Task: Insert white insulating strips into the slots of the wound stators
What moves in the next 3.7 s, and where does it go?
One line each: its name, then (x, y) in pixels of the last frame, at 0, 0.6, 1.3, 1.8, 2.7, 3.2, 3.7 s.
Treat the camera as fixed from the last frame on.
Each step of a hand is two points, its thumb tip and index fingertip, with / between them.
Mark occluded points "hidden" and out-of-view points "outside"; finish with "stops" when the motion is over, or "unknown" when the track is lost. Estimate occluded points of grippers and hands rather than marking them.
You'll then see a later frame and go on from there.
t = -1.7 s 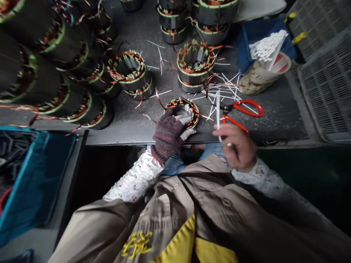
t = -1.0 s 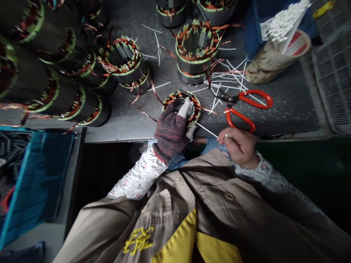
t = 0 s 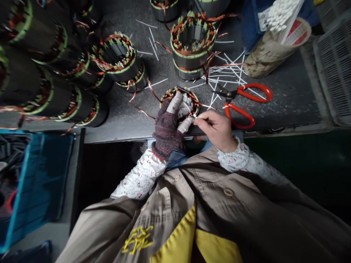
wound stator with green rim: (180, 107) (180, 107) (181, 106) (193, 111) (193, 107) (185, 108) (185, 108)
thin white strip: (190, 112) (195, 118) (199, 122) hidden hidden (211, 80) (216, 72)
thin white strip: hidden hidden hidden hidden hidden (211, 123) (200, 119)
left hand: (191, 118)/(184, 91) (194, 117)/(198, 112) (196, 121)/(189, 97) (197, 128)/(199, 104) (190, 129)/(191, 121) (194, 128)/(191, 122) (195, 118)/(189, 93)
right hand: (197, 119)/(198, 125) (195, 117)/(201, 124) (217, 122)/(217, 137) (192, 121)/(193, 116) (279, 31)/(279, 34) (218, 144)/(216, 147) (202, 121)/(202, 125)

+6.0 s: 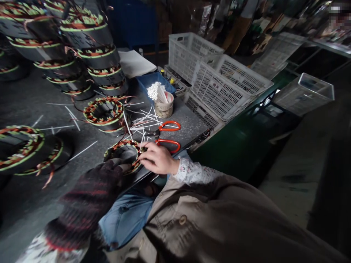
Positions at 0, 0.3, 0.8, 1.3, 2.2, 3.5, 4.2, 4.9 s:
wound stator with green rim: (123, 156) (125, 158) (118, 164) (116, 164) hidden (111, 165) (120, 159) (122, 162)
thin white strip: hidden hidden (113, 129) (108, 127) hidden (104, 131) (113, 129) (117, 128)
thin white strip: hidden (129, 128) (138, 137) (136, 132) hidden (131, 135) (137, 135) (141, 137)
thin white strip: hidden hidden (165, 95) (149, 172) (135, 167) (131, 171) (142, 142) (133, 158)
right hand: (141, 159)/(139, 158) (172, 106)/(173, 107) (162, 97)/(162, 97) (162, 177)/(161, 185) (137, 167)/(140, 172) (132, 173)/(143, 175) (137, 149)/(148, 158) (172, 135)/(163, 128)

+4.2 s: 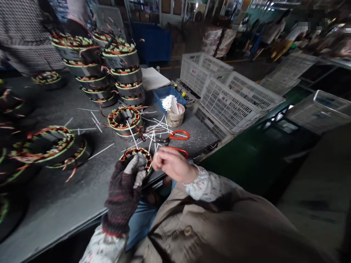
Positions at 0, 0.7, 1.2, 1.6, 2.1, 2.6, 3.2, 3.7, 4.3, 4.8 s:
wound stator with green rim: (135, 162) (134, 166) (130, 171) (131, 171) (131, 171) (54, 162) (29, 141) stops
wound stator with green rim: (124, 119) (124, 119) (124, 119) (124, 119) (124, 119) (124, 119) (124, 119) (111, 131) (131, 168) (131, 167)
red-handled scissors: (172, 141) (174, 144) (160, 160) (167, 164) (163, 170) (170, 148) (168, 146) (171, 146) (168, 148) (168, 148)
thin white strip: (151, 142) (153, 144) (156, 150) (146, 152) hidden hidden hidden hidden hidden hidden
thin white strip: (156, 148) (145, 163) (139, 171) (140, 170) (125, 156) hidden hidden hidden hidden hidden
left hand: (139, 178)/(137, 161) (152, 175)/(139, 177) (147, 187)/(136, 181) (145, 186)/(137, 181) (146, 186)/(137, 178) (72, 159)/(77, 156) (119, 134)/(109, 117) (117, 128)/(121, 128) (119, 181)/(108, 170) (149, 174)/(138, 163)
right hand: (152, 154)/(159, 164) (181, 144)/(172, 137) (156, 161)/(155, 150) (168, 165)/(163, 157) (163, 170)/(160, 164) (173, 152)/(171, 145) (171, 152)/(171, 148) (172, 151)/(171, 148) (172, 112)/(172, 111) (166, 185)/(164, 189)

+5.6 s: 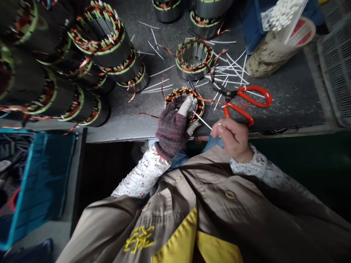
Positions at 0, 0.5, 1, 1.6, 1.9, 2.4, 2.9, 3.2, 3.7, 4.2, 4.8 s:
wound stator with green rim: (184, 107) (184, 106) (183, 106) (184, 107) (184, 105) (191, 107) (192, 107) (195, 107) (197, 107) (187, 104) (187, 104)
thin white strip: (203, 121) (197, 116) (199, 118) (199, 120) (213, 118) (211, 109) (212, 103) (212, 101) (221, 89) (206, 75) (208, 76)
thin white strip: hidden hidden hidden hidden hidden hidden hidden hidden hidden (211, 127) (203, 117)
left hand: (199, 123)/(196, 98) (196, 118)/(187, 93) (198, 118)/(201, 115) (196, 120)/(200, 115) (197, 120)/(199, 112) (205, 122)/(201, 101) unknown
right hand: (217, 127)/(216, 139) (200, 119)/(200, 126) (199, 118)/(201, 126) (197, 118)/(204, 124) (214, 122)/(217, 136) (236, 93)/(229, 114) (196, 124)/(198, 122) (213, 113)/(213, 115) (286, 34)/(283, 34) (223, 140)/(219, 146) (206, 118)/(203, 125)

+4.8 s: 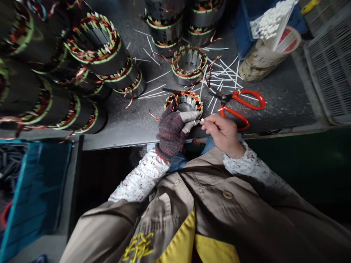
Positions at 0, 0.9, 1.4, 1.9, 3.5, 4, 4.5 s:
wound stator with green rim: (184, 110) (184, 106) (195, 110) (193, 110) (190, 109) (191, 109) hidden
thin white strip: (203, 82) hidden hidden (209, 76) (197, 75) (198, 72) hidden
thin white strip: (200, 122) (217, 120) (227, 104) (234, 93) (237, 79) (236, 80) hidden
thin white strip: hidden hidden hidden hidden (211, 134) (212, 135) (201, 123)
left hand: (196, 120)/(198, 114) (192, 124)/(200, 117) (203, 131)/(216, 116) (190, 124)/(191, 123) (200, 127)/(199, 104) (200, 126)/(198, 104) unknown
right hand: (203, 123)/(201, 129) (225, 135)/(215, 140) (217, 72)/(213, 86) (210, 124)/(197, 122) (221, 139)/(221, 151) (228, 141)/(223, 153) (207, 121)/(204, 129)

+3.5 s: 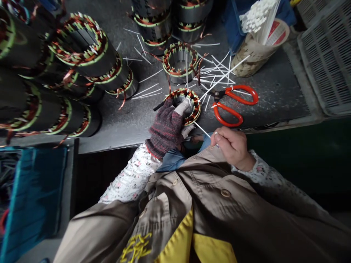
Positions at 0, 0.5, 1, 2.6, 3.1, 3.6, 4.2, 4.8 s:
wound stator with green rim: (183, 107) (183, 107) hidden (188, 111) (184, 111) (178, 114) stops
red-handled scissors: (226, 100) (226, 100) (226, 100) (226, 100) (226, 102) (225, 107) (220, 115) (214, 124)
thin white strip: (187, 73) (188, 70) hidden hidden hidden hidden (166, 72) (166, 82)
thin white strip: (226, 75) (225, 76) hidden (247, 79) hidden hidden hidden hidden
thin white strip: (204, 131) (205, 132) (193, 121) hidden (234, 93) (217, 96) (213, 100) (214, 124)
right hand: (214, 136)/(214, 148) (219, 138)/(216, 150) (198, 119)/(197, 127) unknown

